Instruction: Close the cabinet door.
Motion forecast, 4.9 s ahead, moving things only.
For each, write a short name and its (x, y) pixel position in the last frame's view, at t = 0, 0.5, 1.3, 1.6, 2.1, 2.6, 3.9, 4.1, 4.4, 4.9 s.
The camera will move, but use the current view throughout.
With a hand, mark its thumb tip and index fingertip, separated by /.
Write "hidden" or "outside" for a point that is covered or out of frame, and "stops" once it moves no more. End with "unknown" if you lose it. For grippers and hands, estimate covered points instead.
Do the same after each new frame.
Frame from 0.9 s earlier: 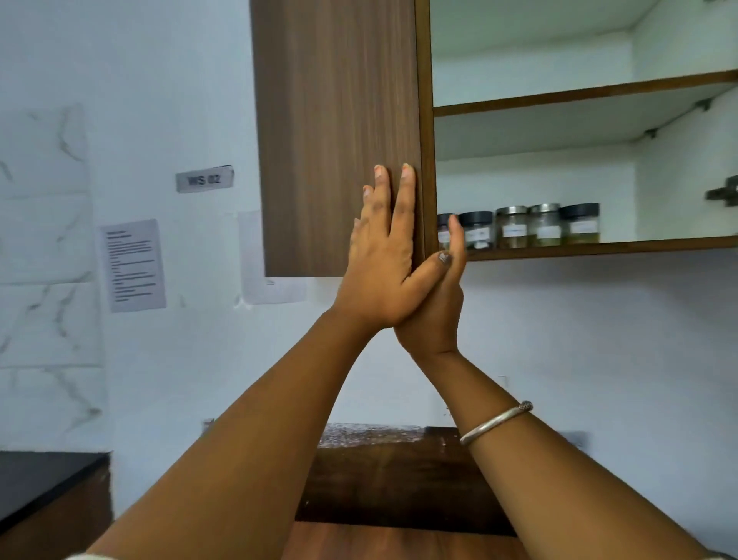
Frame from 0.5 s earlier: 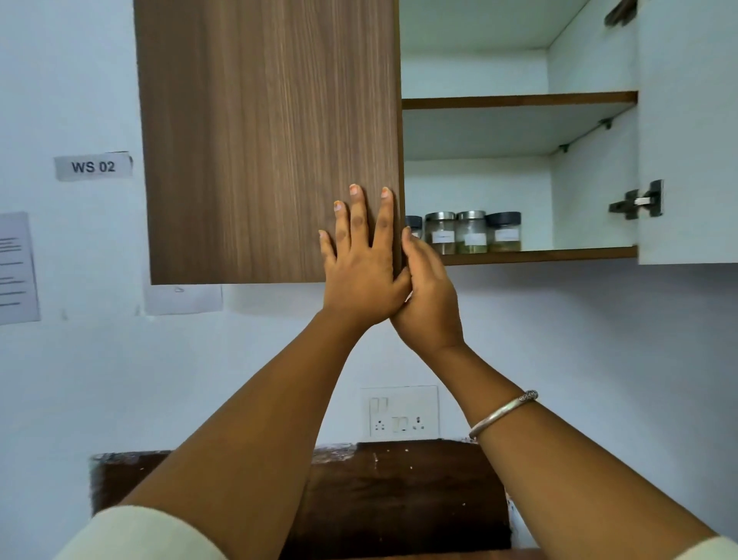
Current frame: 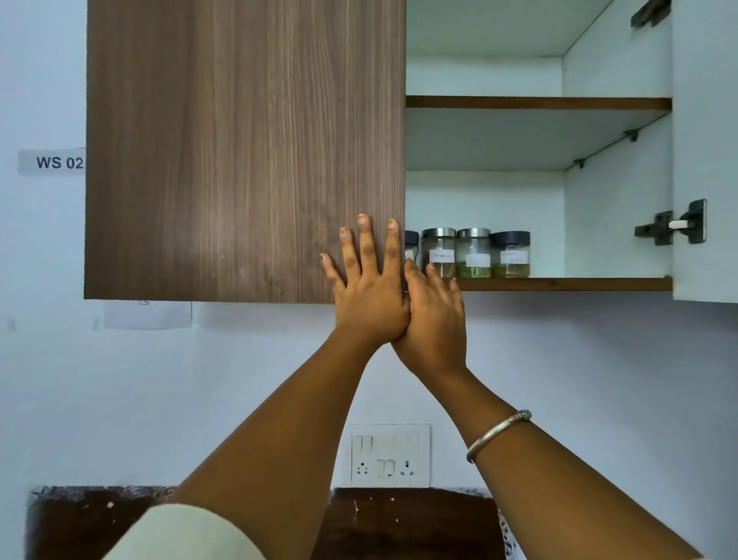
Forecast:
wood-grain cabinet door: (246, 148) (305, 193) hidden hidden hidden hidden hidden hidden hidden hidden
wood-grain cabinet door with white inner face: (707, 148) (707, 148) (707, 148) (707, 148) (707, 148) outside outside (730, 33) (609, 94) (549, 132)
left hand: (414, 268)/(389, 217) (409, 271)/(388, 229) (405, 355)/(388, 281) (495, 387)/(473, 290) outside unknown
right hand: (383, 304)/(406, 259) (384, 310)/(404, 272) (401, 350)/(429, 283) (482, 383)/(513, 303) outside unknown

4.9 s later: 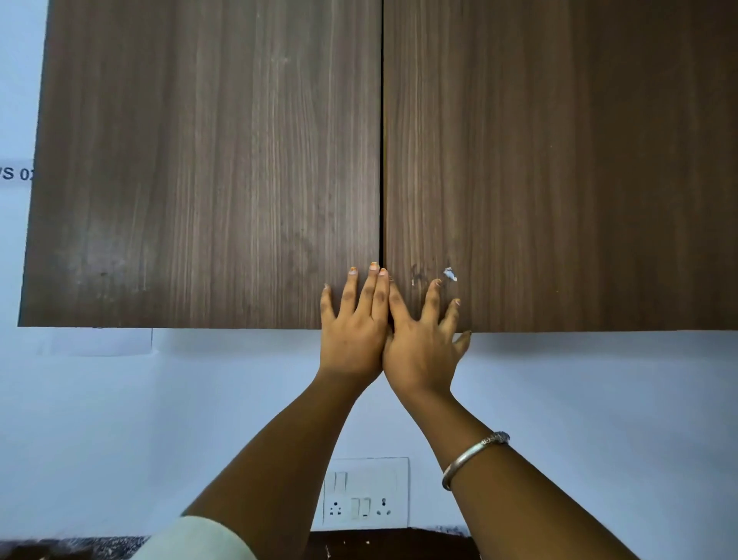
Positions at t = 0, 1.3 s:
left hand: (389, 333)/(374, 281) (400, 334)/(360, 240)
right hand: (383, 318)/(397, 274) (399, 357)/(441, 271)

